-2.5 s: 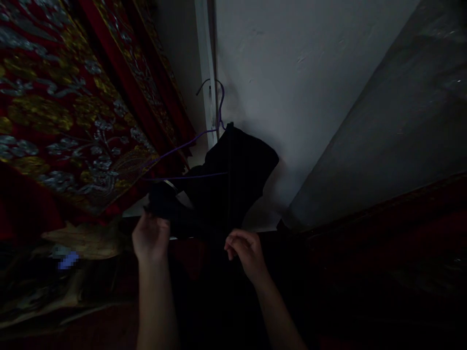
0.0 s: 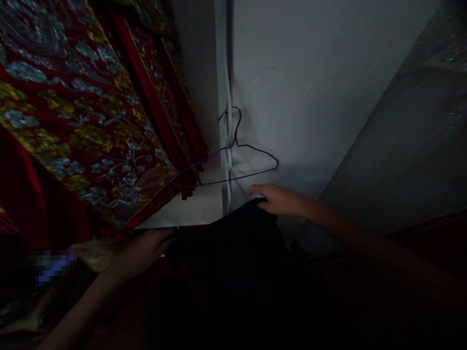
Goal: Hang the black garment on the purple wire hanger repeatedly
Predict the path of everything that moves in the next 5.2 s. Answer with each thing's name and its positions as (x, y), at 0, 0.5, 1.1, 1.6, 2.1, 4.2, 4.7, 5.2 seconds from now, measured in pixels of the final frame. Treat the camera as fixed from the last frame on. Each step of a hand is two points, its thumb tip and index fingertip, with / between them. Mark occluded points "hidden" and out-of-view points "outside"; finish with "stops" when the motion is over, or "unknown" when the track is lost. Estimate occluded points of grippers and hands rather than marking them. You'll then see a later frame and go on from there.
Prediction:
black garment: (226, 262) (229, 250) (242, 244) (238, 241) (241, 246) (248, 230) (241, 255) (205, 284)
purple wire hanger: (232, 156) (232, 156) (232, 156) (250, 159) (240, 155) (236, 141) (195, 182) hidden
left hand: (177, 240)/(181, 241) (169, 223)/(174, 228) (186, 190)/(190, 195) (197, 174)/(206, 166) (194, 175)/(203, 169) (209, 159)/(207, 144) (216, 194)/(225, 187) unknown
right hand: (257, 205)/(248, 198) (256, 200)/(249, 202) (279, 204)/(275, 206) (272, 215)/(258, 198) (287, 208)/(282, 209) (317, 164)/(305, 169) unknown

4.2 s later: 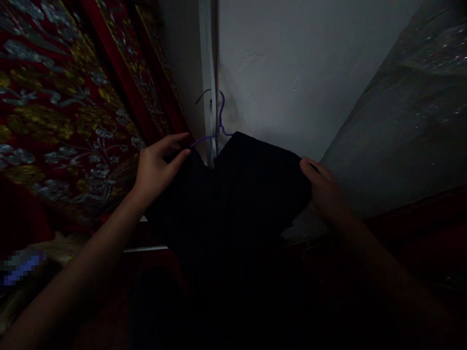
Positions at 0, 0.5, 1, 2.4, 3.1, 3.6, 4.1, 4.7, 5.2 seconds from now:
black garment: (230, 224) (216, 251) (185, 279) (229, 226) (219, 227) (221, 229) (221, 228) (215, 221) (215, 245)
purple wire hanger: (220, 133) (170, 176) hidden (210, 143) stops
left hand: (191, 152)/(189, 135) (191, 189)/(204, 181) unknown

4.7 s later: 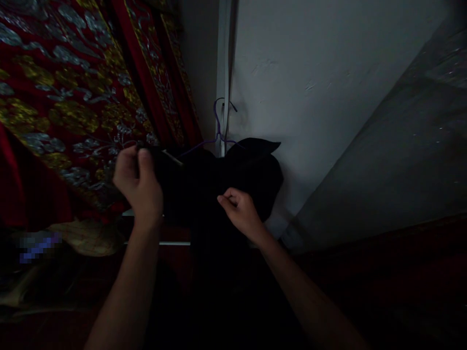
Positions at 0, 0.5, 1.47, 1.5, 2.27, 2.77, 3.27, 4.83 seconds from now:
black garment: (219, 219) (216, 243) (219, 245) (218, 245) (220, 228) (232, 215) (224, 220) (187, 277)
purple wire hanger: (219, 141) (219, 141) (219, 141) (219, 141) (224, 144) (220, 138) (218, 138) (181, 201)
right hand: (219, 196)/(225, 205) (227, 241)/(231, 252) (236, 174)/(230, 174) (235, 175)/(230, 177) (265, 179)/(257, 162) (287, 156)/(283, 176) (290, 176)/(277, 178) (224, 210)/(228, 183)

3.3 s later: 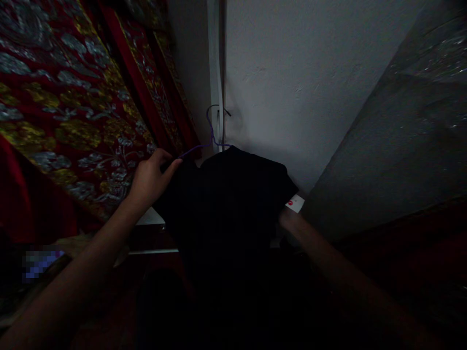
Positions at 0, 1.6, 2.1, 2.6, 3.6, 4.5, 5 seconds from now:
black garment: (226, 224) (194, 283) (218, 222) (215, 234) (226, 231) (226, 239) (225, 233)
purple wire hanger: (215, 145) (184, 208) (236, 131) (226, 146) stops
left hand: (180, 161)/(173, 159) (229, 191)/(242, 183) (162, 201)/(182, 203) (187, 239)/(187, 235) (225, 265)/(227, 261) (222, 185)/(225, 175) (219, 179)/(220, 180)
right hand: (287, 176)/(274, 179) (225, 214)/(228, 187) (258, 177)/(277, 148) (237, 216)/(236, 222) (225, 259)/(228, 272) (227, 179)/(228, 189) (226, 188)/(229, 195)

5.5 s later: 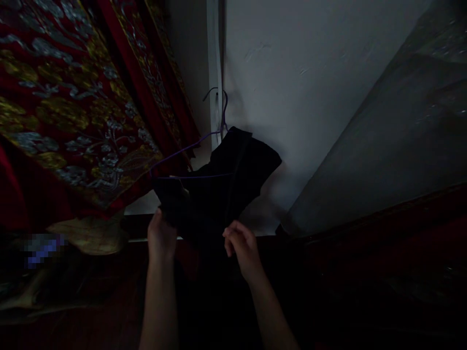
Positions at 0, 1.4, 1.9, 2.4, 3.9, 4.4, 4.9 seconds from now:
black garment: (215, 214) (219, 232) (232, 231) (235, 231) (246, 219) (233, 206) (227, 246)
purple wire hanger: (217, 139) (217, 139) (217, 139) (217, 139) (224, 130) (228, 128) (208, 168)
left hand: (161, 202)/(164, 206) (196, 230)/(202, 223) (168, 187)/(172, 189) (176, 203)/(178, 210) (196, 146)/(200, 143) (185, 143)/(188, 141) (213, 157)/(225, 164)
right hand: (225, 228)/(226, 237) (234, 157)/(230, 163) (257, 170)/(262, 180) (264, 169)/(272, 178) unknown

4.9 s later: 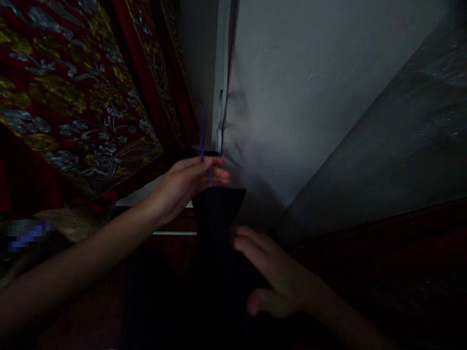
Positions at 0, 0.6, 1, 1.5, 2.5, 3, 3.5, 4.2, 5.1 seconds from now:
black garment: (219, 248) (186, 236) (212, 201) (226, 216) (216, 214) (216, 220) (217, 219) (204, 208) (219, 272)
purple wire hanger: (206, 167) (171, 151) (220, 105) (216, 133) stops
left hand: (213, 156)/(223, 164) (152, 148)/(153, 140) (203, 194)/(212, 172) (208, 229)/(206, 230) (216, 241)/(219, 240) (218, 241)/(220, 245) (209, 188)/(209, 171) (131, 191)/(138, 196) (201, 235)/(215, 219)
right hand: (242, 293)/(225, 249) (252, 167)/(248, 172) (293, 140)/(284, 141) (280, 190)/(287, 184) (220, 235)/(219, 243) (217, 179)/(217, 186) (221, 160)/(221, 170) (204, 221)/(209, 230) (222, 234)/(218, 234)

